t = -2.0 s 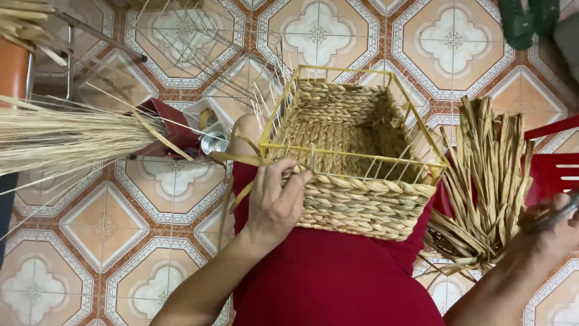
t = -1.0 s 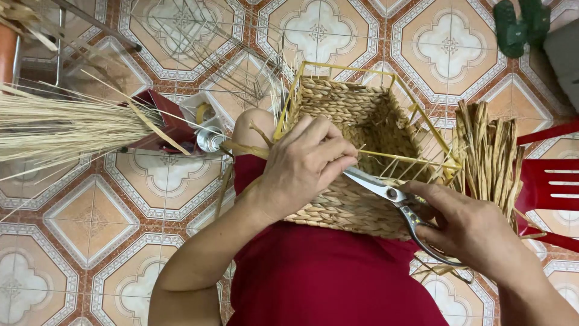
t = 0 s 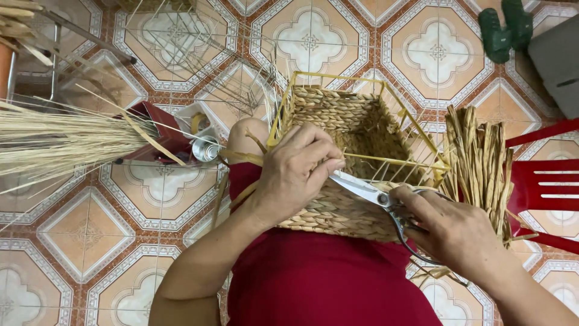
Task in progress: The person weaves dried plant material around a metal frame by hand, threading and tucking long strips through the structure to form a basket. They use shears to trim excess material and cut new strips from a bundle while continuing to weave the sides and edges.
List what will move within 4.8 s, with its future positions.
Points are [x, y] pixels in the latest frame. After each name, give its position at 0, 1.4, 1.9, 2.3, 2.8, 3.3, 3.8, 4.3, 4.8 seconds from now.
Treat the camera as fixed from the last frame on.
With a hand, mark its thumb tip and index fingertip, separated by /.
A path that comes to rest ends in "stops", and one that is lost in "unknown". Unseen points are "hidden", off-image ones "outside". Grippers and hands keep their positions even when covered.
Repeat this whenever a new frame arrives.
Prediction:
metal shears: [387, 201] [405, 220] [431, 213] [424, 203] [420, 205] [444, 227] [452, 213] [436, 214] [501, 197]
left hand: [341, 162]/[335, 160] [305, 115]/[297, 107] [387, 175]/[388, 158] [385, 168]/[381, 163] [385, 169]/[381, 165] [370, 129]/[374, 112] [397, 174]/[389, 169] [391, 154]/[384, 152] [307, 176]/[320, 166]
right hand: [403, 233]/[396, 192] [421, 245]/[416, 207] [448, 246]/[453, 204] [439, 236]/[439, 195] [438, 237]/[434, 194] [459, 268]/[450, 223] [472, 254]/[474, 203] [461, 245]/[456, 204] [486, 200]/[500, 196]

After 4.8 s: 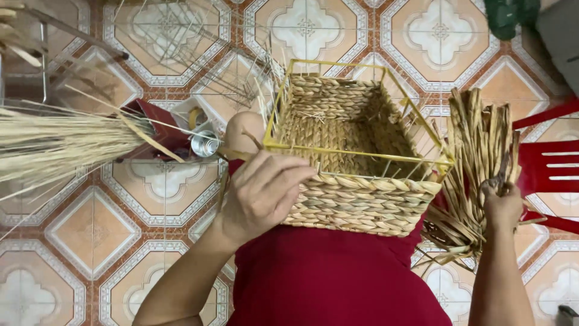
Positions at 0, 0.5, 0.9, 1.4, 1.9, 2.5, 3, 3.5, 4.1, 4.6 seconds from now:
woven basket with yellow metal frame: [348, 151] [343, 150] [343, 149] [339, 147] [343, 147] [345, 142] [342, 143] [357, 136] [365, 131] [363, 127]
metal shears: [500, 179] [481, 185] [481, 185] [481, 185] [481, 185] [481, 185] [481, 185] [488, 183] [482, 191] [475, 195]
left hand: [297, 172]/[309, 162] [296, 184]/[310, 170] [296, 176]/[305, 165] [298, 175]/[301, 166] [313, 174]/[324, 160] [366, 176]/[370, 174] [364, 176]/[356, 175] [364, 171]/[374, 157] [362, 168]/[373, 159] [360, 167]/[370, 158]
right hand: [485, 183]/[500, 179] [498, 169]/[506, 161] [340, 226]/[339, 178] [334, 212]/[324, 173] [360, 223]/[357, 176] [373, 220]/[372, 185] [380, 216]/[373, 181] [498, 179]/[498, 176] [473, 193]/[489, 193] [465, 192]/[471, 190]

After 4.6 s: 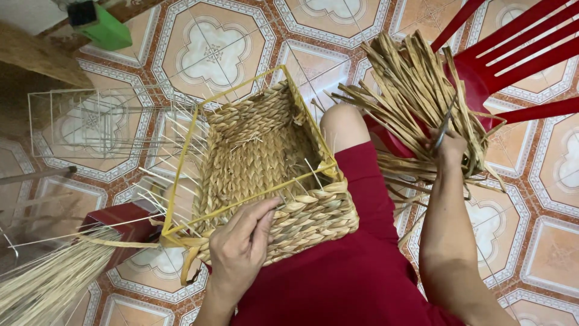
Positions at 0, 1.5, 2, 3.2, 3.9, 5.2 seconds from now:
woven basket with yellow metal frame: [261, 168] [259, 169] [259, 169] [261, 185] stops
metal shears: [442, 129] [461, 98] [384, 123] [406, 85] [395, 151] [371, 86]
long dried plant strip: hidden hidden hidden [406, 59] [308, 49] [248, 114]
left hand: [272, 213]/[275, 200] [272, 210]/[274, 199] [271, 210]/[274, 199] [411, 129]/[397, 106] outside [196, 89]/[202, 76]
right hand: [431, 130]/[437, 126] [451, 117]/[465, 105] [390, 137]/[396, 118] [411, 102]/[421, 73] [389, 166]/[390, 140] [347, 117]/[356, 87]

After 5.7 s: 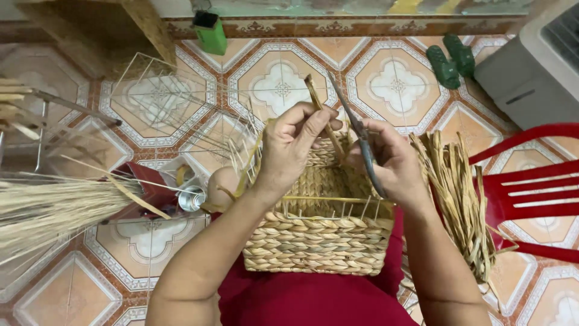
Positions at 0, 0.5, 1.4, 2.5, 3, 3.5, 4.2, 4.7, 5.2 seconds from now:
woven basket with yellow metal frame: [317, 196] [317, 196] [317, 196] [317, 196] [317, 196] [317, 196] [317, 196] [317, 196] [325, 187]
metal shears: [360, 134] [335, 130] [455, 126] [457, 202] stops
long dried plant strip: [335, 140] [322, 142] [364, 148] [395, 119] [413, 103] [420, 119] [386, 169] [447, 157] [397, 195]
left hand: [321, 112]/[332, 114] [311, 122]/[319, 119] [374, 118]/[373, 114] [376, 164]/[395, 158] [391, 155]/[377, 160] [396, 183]/[379, 191] [369, 237]/[348, 244] [389, 235]/[377, 235] [276, 224]/[278, 214]
right hand: [354, 158]/[362, 124] [330, 169]/[340, 122] [429, 149]/[440, 125] [411, 138]/[392, 131] [390, 137]/[388, 138] [428, 113]/[419, 117] [540, 75]/[522, 80] [463, 136]/[441, 139] unknown

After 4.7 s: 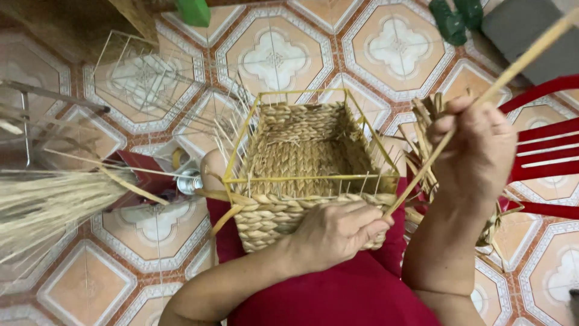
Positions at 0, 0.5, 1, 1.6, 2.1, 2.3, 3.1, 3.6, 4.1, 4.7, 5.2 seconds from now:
woven basket with yellow metal frame: [308, 172] [306, 178] [308, 177] [311, 176] [312, 174] [310, 170] [304, 176] [309, 186] [318, 186] [316, 190] [320, 187]
long dried plant strip: [448, 138] [393, 180] [347, 215] [328, 204] [328, 198] [321, 198] [321, 201] [314, 218] [304, 246] [338, 187] [304, 234]
left hand: [384, 223]/[373, 222] [265, 217]/[267, 206] [273, 199]/[272, 183] [268, 195]/[271, 188] [278, 195]/[274, 196] [277, 196]/[270, 199] [282, 214]/[277, 211] [284, 220]/[287, 209] [301, 206]/[295, 205] [293, 213]/[294, 207] [297, 215]/[297, 211]

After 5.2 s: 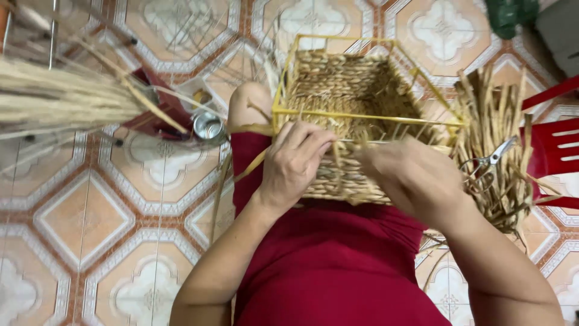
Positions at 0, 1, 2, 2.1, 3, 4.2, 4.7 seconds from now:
long dried plant strip: [338, 158] [360, 81] [349, 96] [347, 97] [325, 154] [301, 179] [296, 197]
left hand: [328, 147]/[333, 138] [330, 140]/[329, 136] [322, 160]/[334, 150] [320, 160]/[335, 151] [305, 192]/[296, 194] [293, 201]/[292, 205] [283, 230]/[283, 231]
right hand: [369, 170]/[370, 169] [380, 37]/[380, 34] [342, 100]/[340, 99] [340, 103]/[338, 101] [371, 99]/[357, 84] [342, 137]/[348, 134] [342, 138]/[347, 132]

